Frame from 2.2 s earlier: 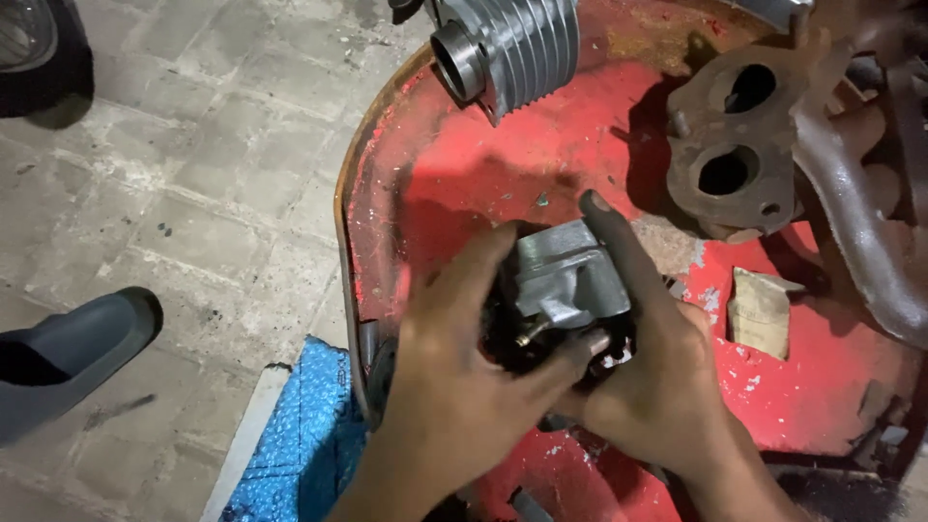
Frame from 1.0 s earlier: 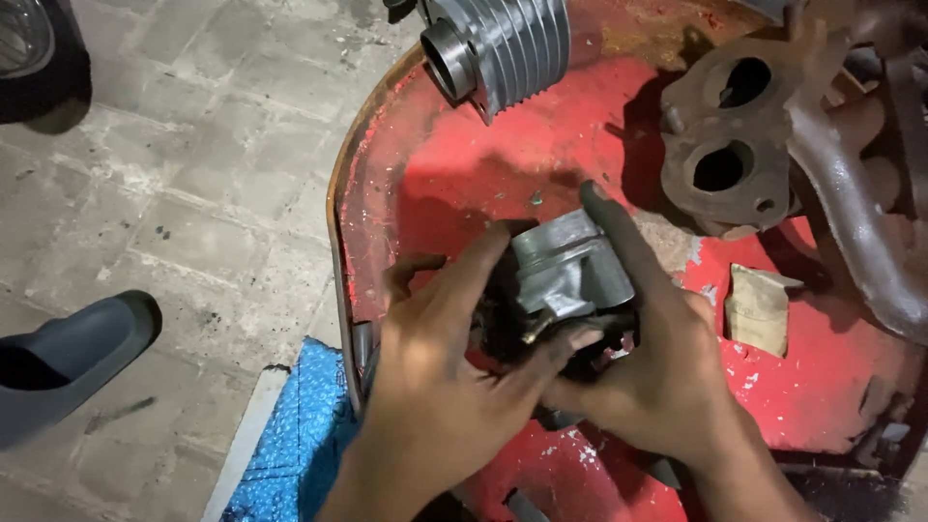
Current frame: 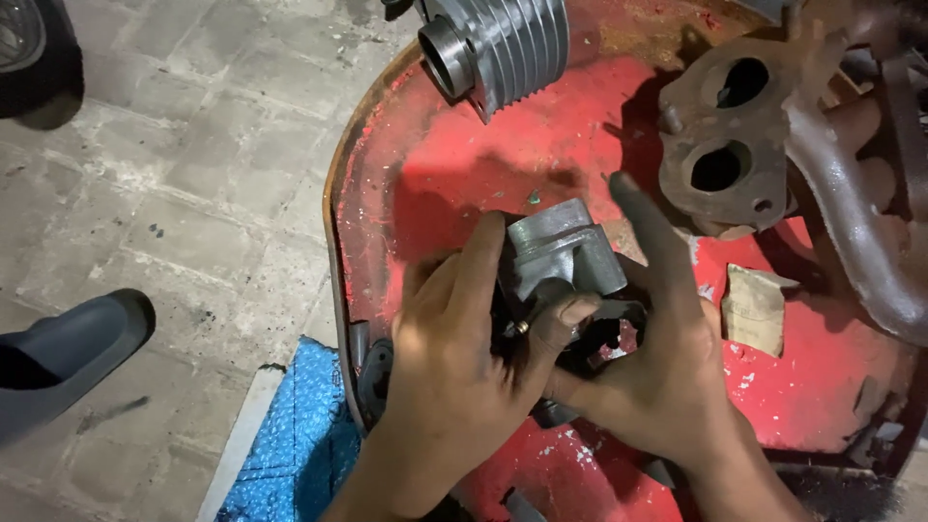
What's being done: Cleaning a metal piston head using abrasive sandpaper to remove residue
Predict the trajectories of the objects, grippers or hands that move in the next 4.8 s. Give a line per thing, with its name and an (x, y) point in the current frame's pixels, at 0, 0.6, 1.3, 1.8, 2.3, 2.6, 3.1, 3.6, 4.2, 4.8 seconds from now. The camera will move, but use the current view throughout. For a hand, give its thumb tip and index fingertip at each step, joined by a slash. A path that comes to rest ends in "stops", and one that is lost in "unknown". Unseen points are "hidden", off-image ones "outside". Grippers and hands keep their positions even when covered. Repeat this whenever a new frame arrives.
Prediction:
silver metal engine part: (566, 273) (562, 280) (561, 285) (557, 288) (552, 289) (556, 291) (561, 286) (568, 304) stops
small dark sandpaper piece: (566, 297) (542, 298) (570, 319) (563, 324) (564, 329) (542, 310) (549, 300) (586, 356) (574, 320) (566, 329)
left hand: (584, 311)/(509, 219) (550, 302)/(495, 216) (564, 300)/(498, 223) (558, 295)/(496, 230) (531, 287)/(518, 236) (536, 291)/(520, 230) (545, 315)/(522, 225) (582, 356)/(550, 236) (569, 312)/(538, 232) (571, 311)/(545, 258)
right hand: (527, 347)/(621, 187) (525, 346)/(612, 200) (527, 359)/(595, 217) (513, 371)/(595, 228) (545, 365)/(563, 266) (580, 339)/(582, 273) (588, 329)/(599, 267) (626, 373)/(621, 268) (616, 387)/(608, 255) (556, 420)/(587, 250)

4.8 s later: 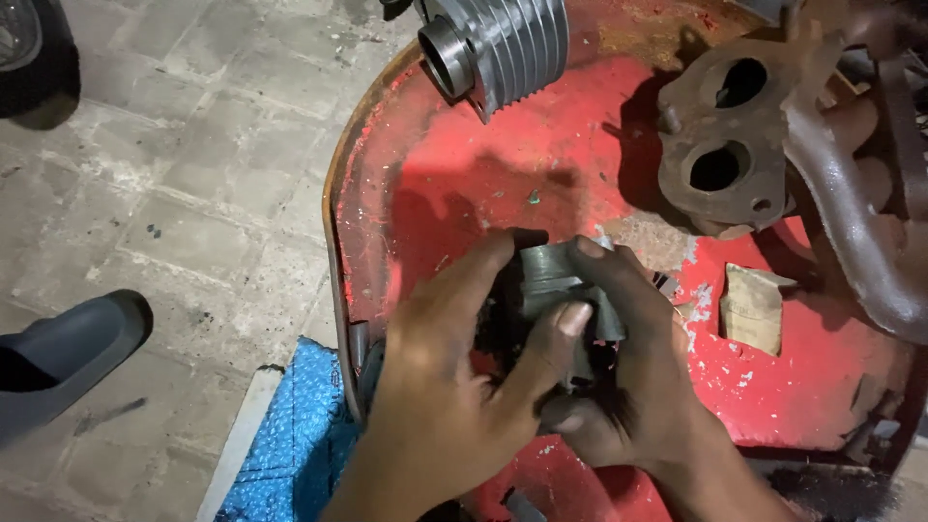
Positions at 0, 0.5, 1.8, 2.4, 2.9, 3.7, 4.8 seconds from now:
silver metal engine part: (566, 302) (562, 304) (550, 313) (520, 331) (522, 327) (518, 324) (546, 303)
small dark sandpaper piece: (566, 331) (538, 356) (534, 376) (510, 395) (512, 387) (517, 383) (562, 339)
left hand: (571, 312)/(545, 259) (544, 322)/(554, 238) (536, 327)/(549, 276) (538, 365)/(509, 307) (532, 346)/(502, 300) (535, 357)/(448, 271) (559, 324)/(535, 318)
right hand: (556, 421)/(586, 251) (522, 395)/(585, 289) (506, 394)/(560, 287) (493, 398)/(511, 307) (493, 395)/(519, 303) (501, 390)/(512, 304) (508, 396)/(554, 278)

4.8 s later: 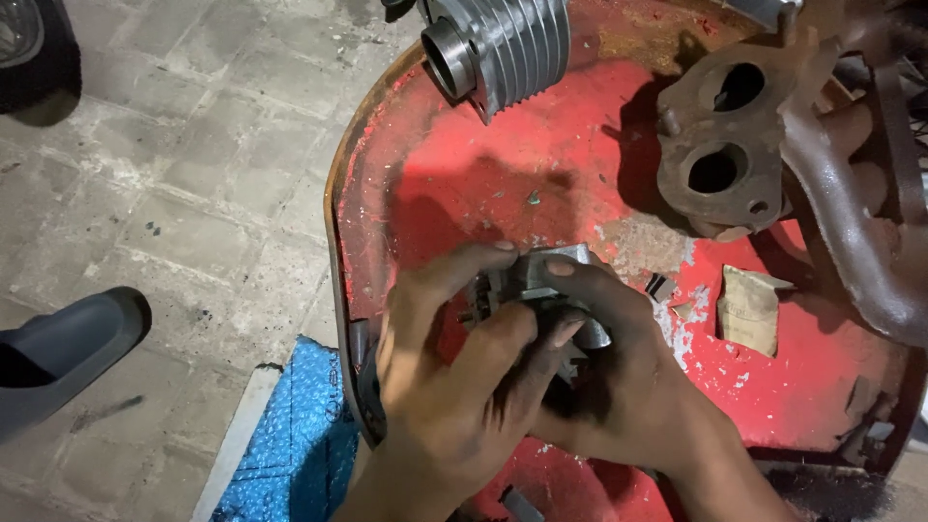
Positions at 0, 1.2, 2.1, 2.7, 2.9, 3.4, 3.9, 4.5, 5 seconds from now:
silver metal engine part: (551, 302) (564, 289) (559, 292) (570, 290) (568, 290) (570, 293) (554, 313) (549, 306) (556, 293)
small dark sandpaper piece: (568, 336) (580, 337) (586, 340) (597, 338) (566, 337) (551, 339) (482, 296) (496, 350) (507, 346)
left hand: (566, 321)/(542, 315) (549, 351)/(550, 326) (547, 352)/(560, 323) (561, 347)/(579, 313) (535, 340)/(548, 308) (529, 336)/(542, 319) (470, 317)/(485, 312) (487, 338)/(503, 324) (506, 334)/(503, 327)
right hand: (513, 394)/(560, 277) (517, 387)/(587, 255) (501, 398)/(575, 264) (515, 393)/(597, 255) (503, 389)/(589, 259) (511, 373)/(588, 266) (523, 387)/(577, 282) (516, 384)/(587, 272) (534, 361)/(594, 254)

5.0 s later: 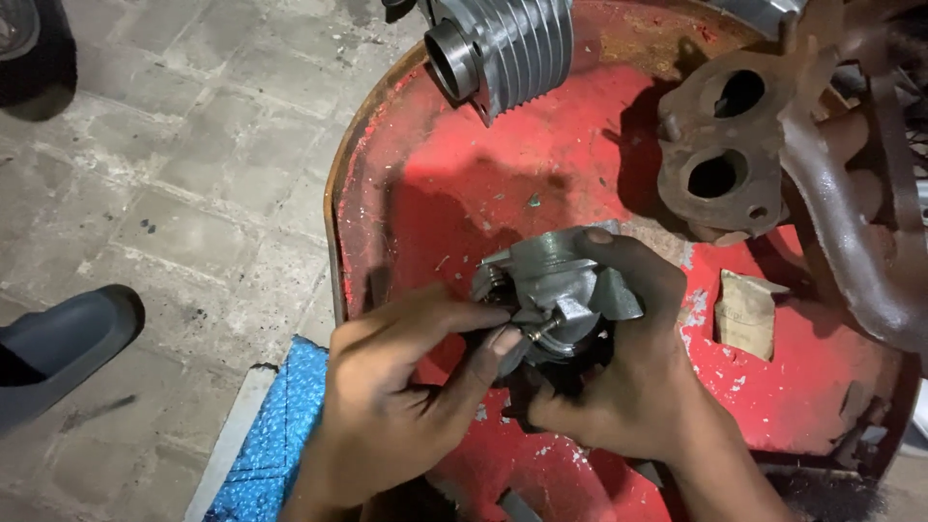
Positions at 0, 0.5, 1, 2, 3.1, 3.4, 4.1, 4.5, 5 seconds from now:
small dark sandpaper piece: (510, 345) (522, 367) (521, 346) (552, 356) (532, 346) (556, 354) (535, 335) stops
left hand: (510, 333)/(506, 326) (516, 345)/(509, 351) (509, 327)/(502, 305) (521, 356)/(559, 338) (540, 376)/(577, 366) (542, 353)/(556, 329) (549, 345)/(518, 366) (554, 357)/(521, 365) (562, 360)/(516, 355)
right hand: (535, 361)/(597, 255) (521, 376)/(592, 265) (522, 371)/(599, 250) (525, 374)/(599, 267) (532, 412)/(599, 271) (527, 383)/(604, 262) (506, 396)/(597, 270) (509, 397)/(601, 270) (499, 401)/(591, 274)

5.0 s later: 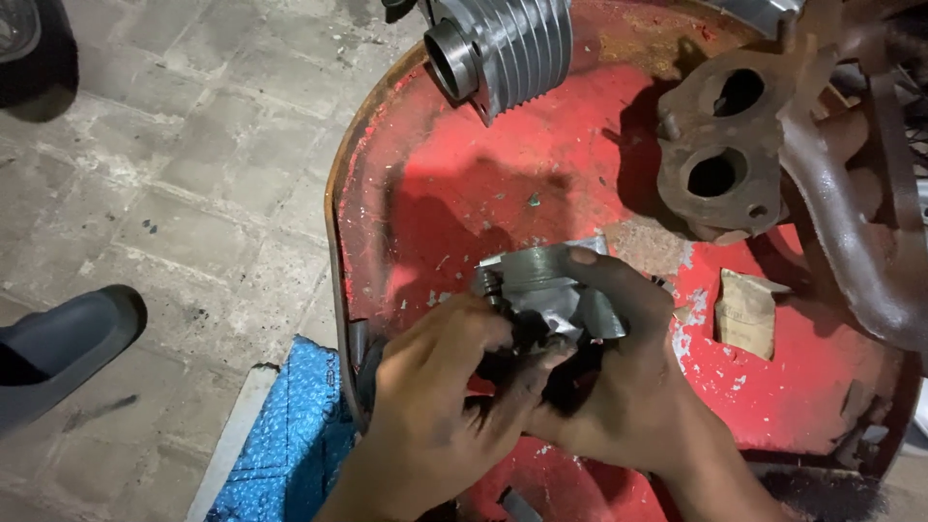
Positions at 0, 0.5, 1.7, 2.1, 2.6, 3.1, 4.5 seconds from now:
silver metal engine part: (548, 302) (530, 314) (532, 313) (529, 317) (529, 317) (529, 316) (542, 323)
small dark sandpaper piece: (531, 336) (517, 335) (519, 334) (515, 340) (512, 346) (513, 351) (493, 323)
left hand: (556, 356)/(511, 352) (542, 349)/(470, 381) (553, 343)/(492, 385) (528, 339)/(504, 371) (531, 340)/(528, 359) (533, 350)/(491, 392) (494, 330)/(503, 260)
right hand: (495, 398)/(585, 271) (499, 383)/(537, 284) (504, 400)/(537, 287) (499, 395)/(539, 291) (503, 393)/(536, 292) (507, 389)/(532, 296) (501, 402)/(564, 251)

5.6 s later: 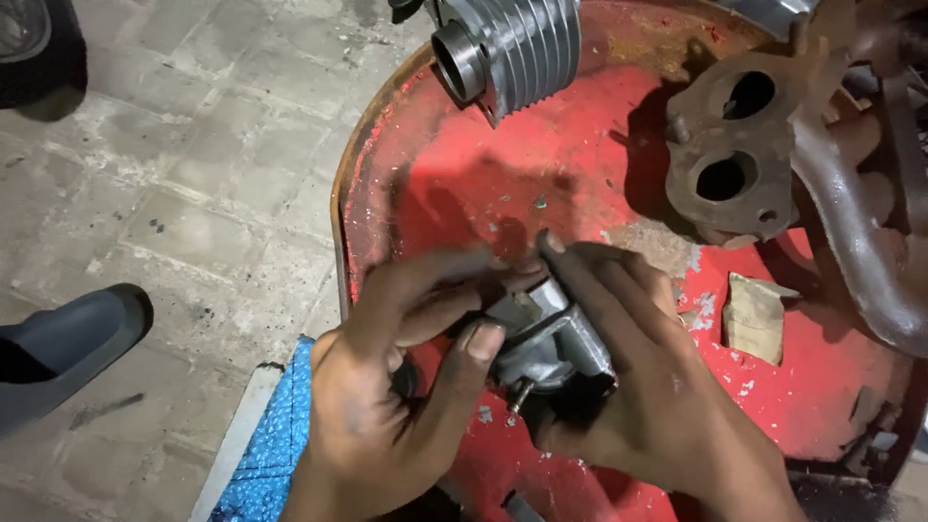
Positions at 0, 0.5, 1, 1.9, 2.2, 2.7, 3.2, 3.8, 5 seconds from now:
silver metal engine part: (551, 341) (545, 342) (546, 334) (588, 310) (611, 315) (613, 320) (611, 308) stops
small dark sandpaper piece: (510, 313) (518, 320) (508, 319) (534, 334) (596, 310) (625, 345) (617, 344) (622, 324) (599, 339)
left hand: (490, 327)/(482, 252) (514, 328)/(537, 273) (502, 320)/(549, 267) (516, 329)/(561, 238) (581, 328)/(599, 264) (600, 362)/(591, 269) (592, 349)/(586, 255) (600, 337)/(595, 254) (587, 353)/(591, 269)
right hand: (539, 412)/(549, 244) (555, 429)/(548, 246) (551, 412)/(590, 227) (560, 370)/(573, 292) (565, 366)/(573, 283) (582, 364)/(578, 274) (578, 367)/(562, 271) (579, 366)/(546, 263) (574, 354)/(559, 305)

